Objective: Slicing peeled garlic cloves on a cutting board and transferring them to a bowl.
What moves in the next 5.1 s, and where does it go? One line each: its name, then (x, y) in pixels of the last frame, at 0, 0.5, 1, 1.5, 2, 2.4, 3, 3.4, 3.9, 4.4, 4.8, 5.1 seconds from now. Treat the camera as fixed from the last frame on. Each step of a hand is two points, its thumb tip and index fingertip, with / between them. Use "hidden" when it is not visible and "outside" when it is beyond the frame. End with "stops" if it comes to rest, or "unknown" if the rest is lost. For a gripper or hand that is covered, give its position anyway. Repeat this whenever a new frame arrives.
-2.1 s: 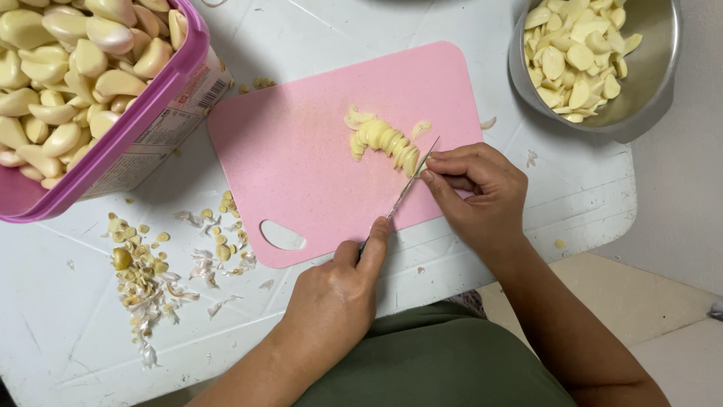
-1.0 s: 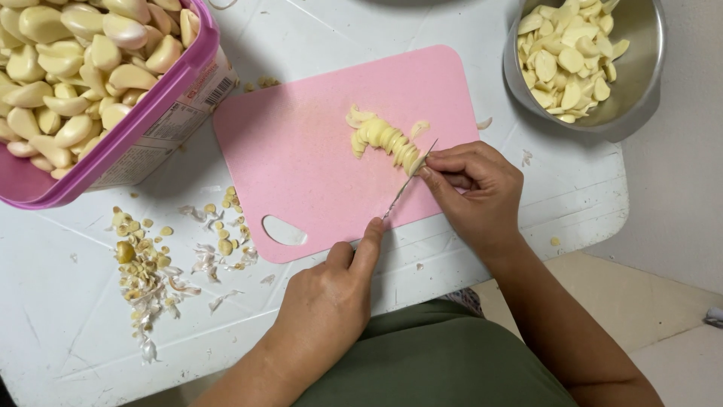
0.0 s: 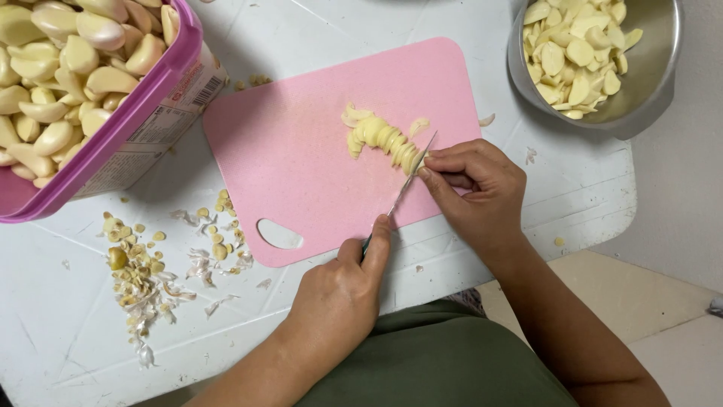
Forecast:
green-handled knife: (391, 211) (389, 213) (389, 213) (393, 208) (388, 206) (389, 211) (394, 208) (400, 198) (386, 216) (385, 220) (389, 217) (390, 214)
left hand: (352, 280)/(382, 219) (344, 283)/(377, 221) (349, 287)/(378, 222) (353, 276)/(383, 217) (348, 274)/(376, 212) (345, 283)/(378, 221) (354, 276)/(385, 217) (364, 262)/(391, 206) (343, 284)/(376, 223) (340, 291)/(374, 228) (349, 286)/(379, 224) (349, 283)/(379, 222)

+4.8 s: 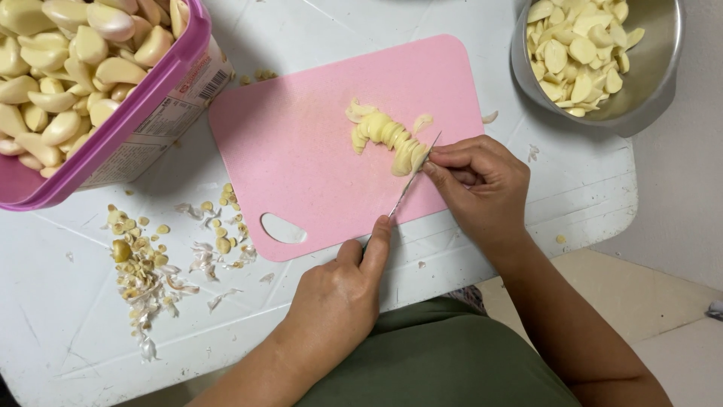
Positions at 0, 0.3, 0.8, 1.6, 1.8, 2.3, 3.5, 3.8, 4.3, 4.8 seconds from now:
green-handled knife: (392, 213) (393, 210) (395, 207) (386, 207) (388, 212) (393, 210) (404, 193) (388, 203) (377, 197) (371, 205)
garlic clove stub: (425, 159) (426, 159) (425, 158) (425, 159) (426, 159) (426, 160) (424, 159) (424, 161) (467, 140) hidden
left hand: (351, 281)/(382, 220) (352, 279)/(382, 218) (353, 275)/(385, 214) (348, 275)/(376, 215) (349, 276)/(376, 219) (350, 277)/(381, 218) (378, 246)/(395, 200) (347, 266)/(376, 208) (331, 253)/(364, 200) (345, 244)/(354, 200)
right hand: (423, 162)/(433, 159) (427, 163)/(432, 159) (425, 163)/(432, 160) (426, 164)/(433, 159) (426, 162)/(434, 160) (425, 162)/(432, 159) (427, 165)/(432, 155) (426, 163)/(429, 151) (458, 153)/(472, 133) (532, 169)/(532, 149)

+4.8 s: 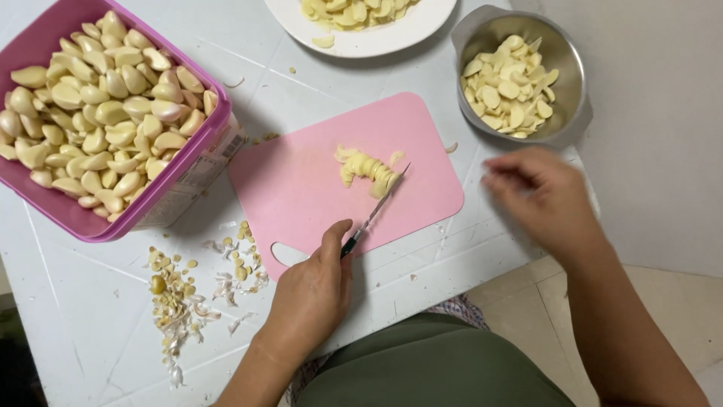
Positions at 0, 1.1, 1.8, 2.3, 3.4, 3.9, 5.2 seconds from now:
green-handled knife: (363, 228) (338, 222) (328, 216) (318, 221) (299, 236) (287, 240) (289, 238)
left hand: (344, 264)/(348, 226) (318, 253)/(322, 213) (311, 245)/(308, 216) (305, 245)/(300, 216) (289, 270)/(284, 230) (296, 272)/(279, 242) (66, 97)/(72, 88)
right hand: (489, 182)/(487, 167) (454, 211)/(456, 179) (402, 186)/(402, 173) (360, 188)/(359, 182) (150, 130)/(130, 108) (107, 96)/(74, 64) (129, 73)/(102, 79)

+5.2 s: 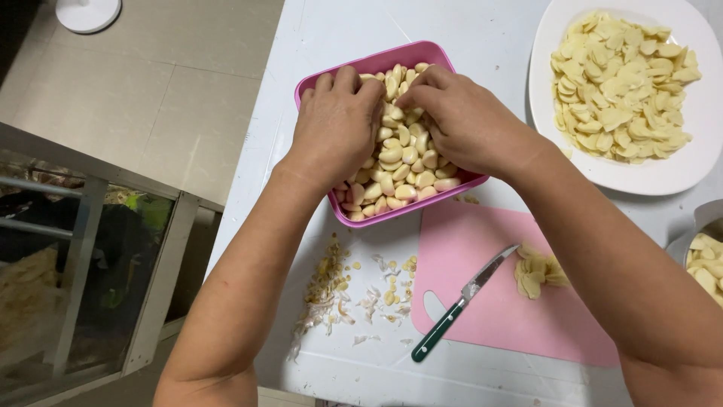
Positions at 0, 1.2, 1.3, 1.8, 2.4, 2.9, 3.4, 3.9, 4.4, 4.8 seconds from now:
peeled garlic clove: hidden (435, 170) (437, 167) (483, 106) (503, 128) hidden hidden hidden hidden hidden
left hand: (374, 107)/(374, 99) (370, 116)/(379, 113) (386, 118)/(395, 102) (401, 124)/(393, 139) (419, 144)/(416, 152) (389, 106)/(408, 92) (388, 143)/(401, 145) (338, 106)/(349, 83) (360, 111)/(357, 99) (367, 139)/(373, 114)
right hand: (431, 114)/(401, 105) (438, 185)/(431, 165) (442, 176)/(431, 160) (490, 109)/(486, 98) (512, 126)/(474, 116) (464, 109)/(443, 100) (465, 120)/(454, 121) (443, 97)/(444, 97) (413, 106)/(409, 85) (455, 134)/(420, 127)

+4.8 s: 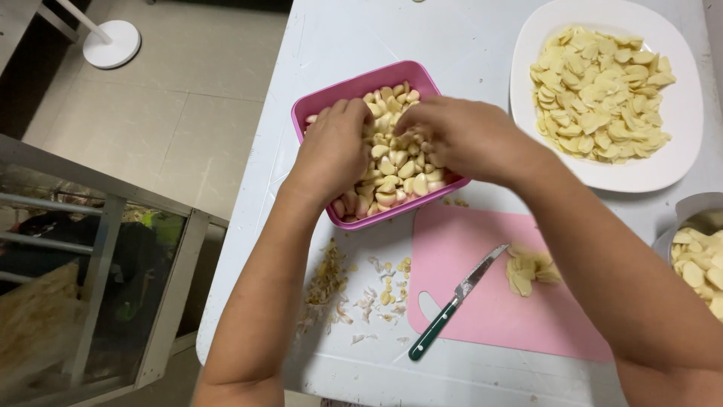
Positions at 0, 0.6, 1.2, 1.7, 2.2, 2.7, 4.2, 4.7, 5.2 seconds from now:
peeled garlic clove: hidden hidden hidden hidden hidden hidden (347, 125) (367, 135) (305, 139)
left hand: (358, 148)/(363, 125) (314, 145)/(309, 125) (304, 138)/(300, 109) (305, 144)/(301, 113) (304, 149)/(305, 120) (340, 196)/(341, 186) (333, 123)/(360, 114) (353, 127)/(374, 117) (316, 137)/(330, 116)
right hand: (435, 139)/(404, 134) (428, 112)/(421, 114) (440, 106)/(428, 99) (440, 111)/(429, 103) (435, 120)/(424, 114) (471, 95)/(453, 72) (404, 127)/(386, 122) (429, 167)/(415, 161) (422, 106)/(384, 100)

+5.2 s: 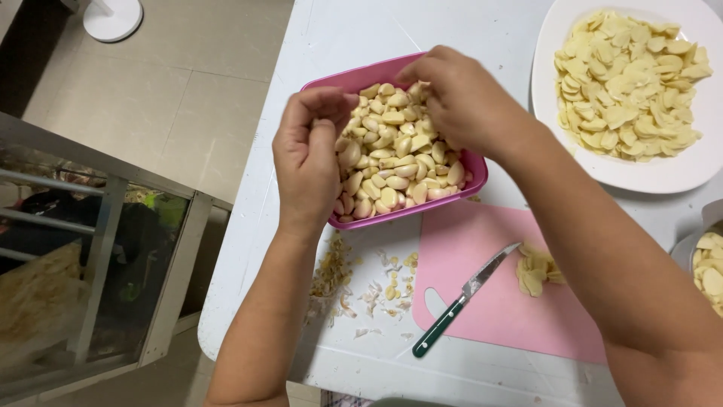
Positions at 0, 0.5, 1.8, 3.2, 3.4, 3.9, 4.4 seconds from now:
peeled garlic clove: hidden hidden (428, 107) (411, 69) (409, 80) (414, 76) hidden
left hand: (327, 122)/(343, 99) (316, 121)/(320, 87) stops
right hand: (440, 92)/(400, 83) (416, 113)/(374, 100) (433, 110)/(425, 105) (406, 75)/(404, 68) (414, 94)/(409, 75) (418, 90)/(415, 70) (432, 94)/(440, 102)

